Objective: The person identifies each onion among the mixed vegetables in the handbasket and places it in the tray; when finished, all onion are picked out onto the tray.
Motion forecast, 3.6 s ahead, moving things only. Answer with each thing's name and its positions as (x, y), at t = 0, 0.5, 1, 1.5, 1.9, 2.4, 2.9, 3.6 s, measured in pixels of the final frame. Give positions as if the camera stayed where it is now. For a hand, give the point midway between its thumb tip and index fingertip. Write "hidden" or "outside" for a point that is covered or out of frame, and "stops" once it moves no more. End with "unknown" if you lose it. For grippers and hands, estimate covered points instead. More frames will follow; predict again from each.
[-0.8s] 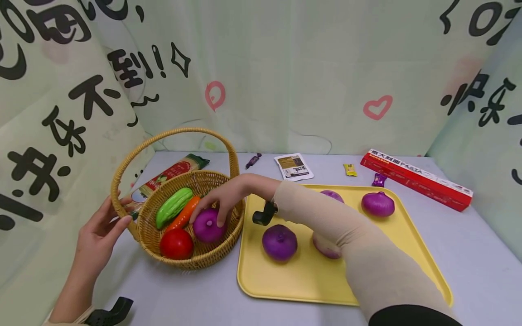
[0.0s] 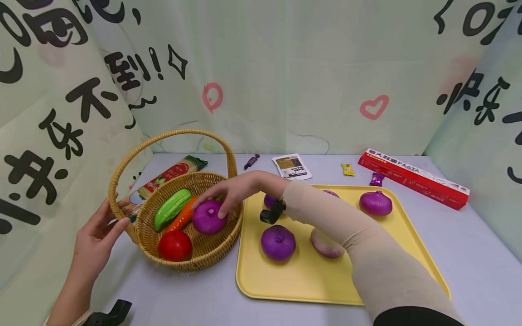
magenta-purple onion: (210, 217) (215, 212) (236, 211) (279, 214) (321, 217) (360, 222) (386, 238) (389, 245)
right hand: (214, 212) (220, 207) (240, 206) (284, 207) (327, 209) (368, 215) (392, 230) (396, 235)

